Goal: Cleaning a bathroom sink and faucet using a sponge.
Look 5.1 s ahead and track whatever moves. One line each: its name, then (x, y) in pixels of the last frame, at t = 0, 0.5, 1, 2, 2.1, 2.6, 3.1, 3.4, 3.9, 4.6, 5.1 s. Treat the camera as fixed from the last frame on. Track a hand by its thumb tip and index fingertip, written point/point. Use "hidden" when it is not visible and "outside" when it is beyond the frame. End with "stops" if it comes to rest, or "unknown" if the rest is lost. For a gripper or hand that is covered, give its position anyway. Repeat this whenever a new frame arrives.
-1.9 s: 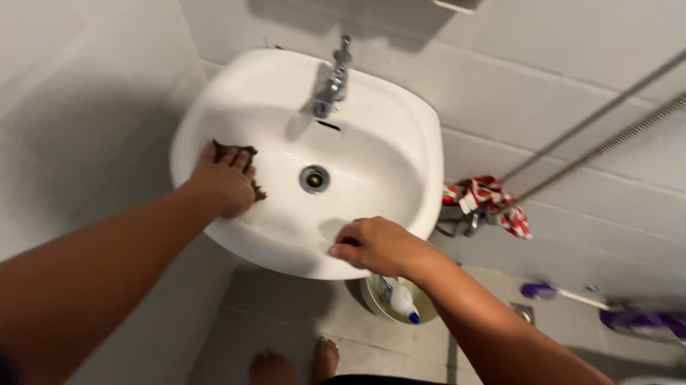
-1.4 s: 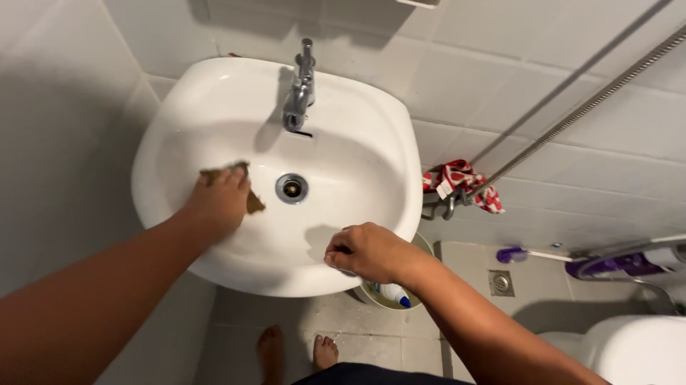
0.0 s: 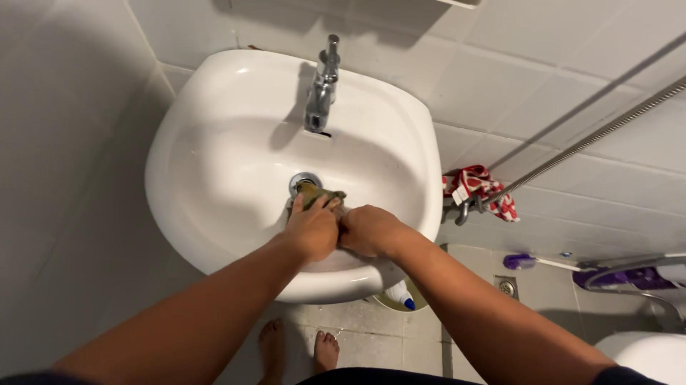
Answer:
olive-green scouring sponge: (318, 199) (302, 217) (301, 225) (342, 193) (347, 215) (337, 235) (345, 223) (352, 229) (296, 214) (287, 218) (251, 230)
left hand: (325, 237)/(332, 221) (298, 219)/(287, 188) (297, 233)/(291, 224) (331, 188)/(333, 188) (330, 223)/(332, 216) (333, 240)/(333, 232) (338, 219)/(347, 216) (351, 250)/(348, 240) (299, 241)/(291, 237) (283, 246)/(274, 235) (242, 235)/(230, 229)
right hand: (337, 240)/(344, 239) (332, 234)/(332, 221) (331, 238)/(332, 221) (347, 208)/(351, 205) (346, 235)/(358, 232) (350, 237)/(350, 239) (361, 233)/(363, 237) (363, 247)/(366, 248) (302, 245)/(311, 247) (283, 241)/(294, 241) (244, 240)/(264, 245)

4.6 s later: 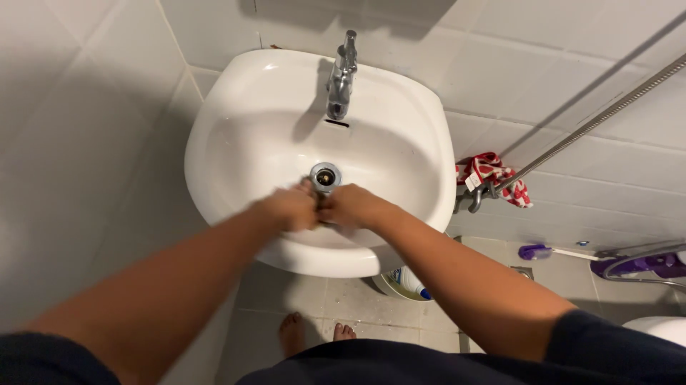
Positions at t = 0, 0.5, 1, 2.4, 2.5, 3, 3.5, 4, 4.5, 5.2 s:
olive-green scouring sponge: (319, 200) (289, 210) (280, 219) (235, 149) (246, 132) (223, 168) (316, 230) (373, 193) (359, 170) (380, 184)
left hand: (316, 226)/(307, 218) (281, 216)/(270, 211) (271, 225)/(266, 222) (247, 194)/(251, 176) (253, 179)/(258, 149) (238, 214)/(231, 211) (283, 225)/(305, 237) (352, 214)/(356, 218) (344, 202)/(359, 185) (379, 179)/(384, 178)
right hand: (319, 217)/(327, 219) (285, 218)/(301, 223) (276, 224)/(295, 234) (263, 196)/(256, 171) (256, 186)/(256, 151) (245, 216)/(251, 221) (324, 233)/(336, 243) (372, 220)/(391, 220) (353, 205)/(368, 187) (386, 197)/(396, 193)

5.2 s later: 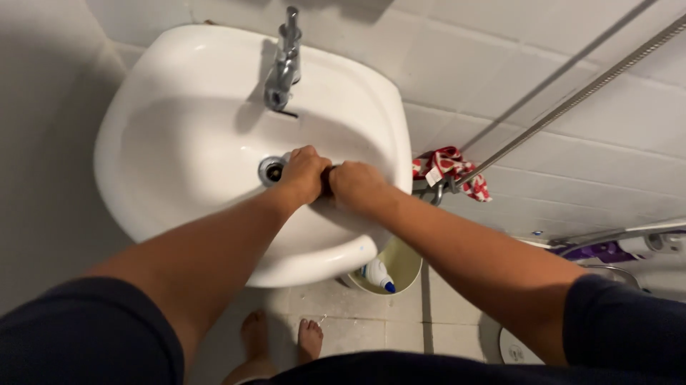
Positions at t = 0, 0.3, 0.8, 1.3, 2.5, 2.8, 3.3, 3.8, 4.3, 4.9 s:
olive-green scouring sponge: (327, 181) (323, 237) (334, 200) (307, 187) (270, 127) (341, 133) (321, 54) (326, 56) (368, 72) (382, 104)
left hand: (327, 175)/(333, 174) (310, 242)/(313, 239) (325, 207)/(325, 199) (298, 207)/(299, 202) (278, 123)/(284, 130) (348, 131)/(339, 130) (340, 74)/(340, 68) (343, 80)/(337, 65) (376, 91)/(376, 82) (423, 115)/(421, 111)
right hand: (332, 196)/(345, 192) (340, 231)/(342, 231) (332, 210)/(339, 201) (306, 206)/(315, 191) (313, 148)/(299, 157) (352, 153)/(333, 153) (355, 67)/(348, 46) (344, 71)/(336, 59) (382, 87)/(376, 75) (424, 125)/(419, 110)

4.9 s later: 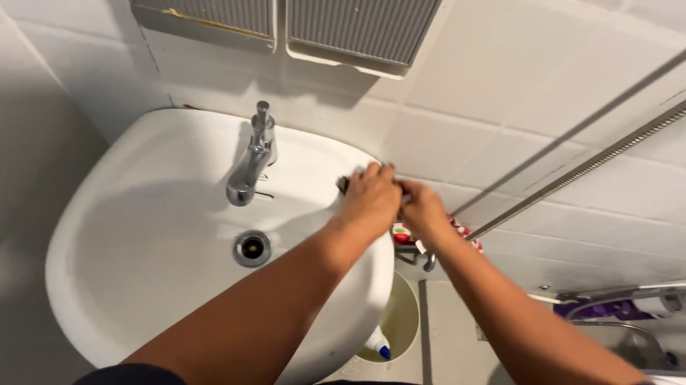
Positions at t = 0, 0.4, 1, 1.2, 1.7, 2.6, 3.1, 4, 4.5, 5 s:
olive-green scouring sponge: (354, 184) (390, 189) (408, 293) (397, 195) (327, 180) (183, 145) (157, 121) (133, 129) (128, 128) (169, 132)
left hand: (394, 196)/(393, 190) (392, 206)/(393, 202) (399, 290)/(405, 288) (395, 202)/(398, 203) (320, 207)/(330, 198) (188, 166)/(193, 144) (157, 150)/(163, 133) (135, 166)/(140, 129) (138, 149)/(141, 121) (179, 171)/(191, 133)
right hand: (396, 204)/(392, 188) (400, 212)/(395, 200) (405, 285)/(396, 286) (397, 201)/(391, 205) (331, 211)/(328, 179) (201, 211)/(195, 157) (162, 184)/(162, 141) (137, 189)/(131, 144) (158, 198)/(134, 147) (173, 210)/(173, 160)

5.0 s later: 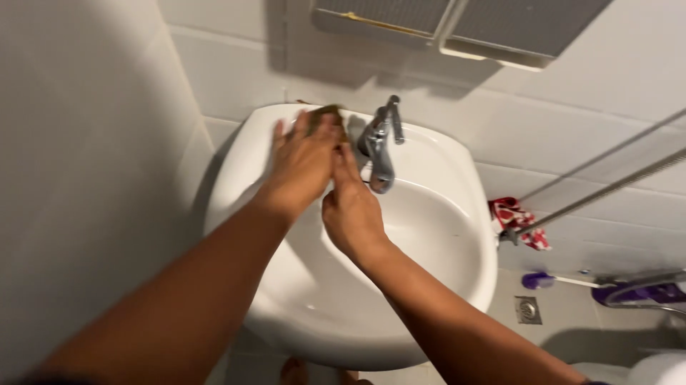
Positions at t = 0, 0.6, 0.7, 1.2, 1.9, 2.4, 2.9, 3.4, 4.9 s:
olive-green scouring sponge: (327, 123) (318, 129) (333, 127) (327, 127) (320, 117) (329, 113) (255, 159) (249, 158) (358, 239)
left hand: (325, 160)/(336, 124) (330, 161)/(329, 133) (340, 164)/(345, 137) (345, 162)/(346, 140) (326, 147)/(336, 125) (335, 148)/(343, 130) (256, 191)/(268, 169) (279, 174)/(288, 140) (343, 246)/(340, 245)
right hand: (337, 198)/(337, 150) (325, 190)/(332, 153) (334, 180)/(335, 145) (336, 188)/(353, 149) (327, 181)/(333, 138) (338, 194)/(341, 147) (286, 229)/(268, 185) (281, 204)/(273, 169) (351, 283)/(354, 279)

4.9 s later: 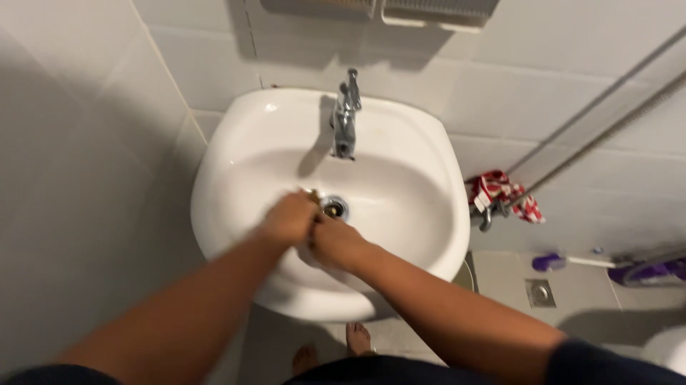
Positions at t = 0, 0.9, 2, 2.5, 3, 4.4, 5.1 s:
olive-green scouring sponge: (314, 206) (382, 275) (298, 285) (382, 284) (436, 243) (268, 276) (186, 232)
left hand: (303, 215)/(301, 215) (357, 277)/(366, 277) (285, 295)/(287, 280) (383, 300)/(369, 277) (440, 264)/(431, 244) (261, 287)/(271, 275) (198, 250)/(200, 232)
right hand: (303, 244)/(310, 242) (389, 275)/(381, 270) (297, 301)/(300, 276) (382, 303)/(380, 275) (447, 257)/(440, 240) (277, 303)/(282, 273) (212, 267)/(218, 249)

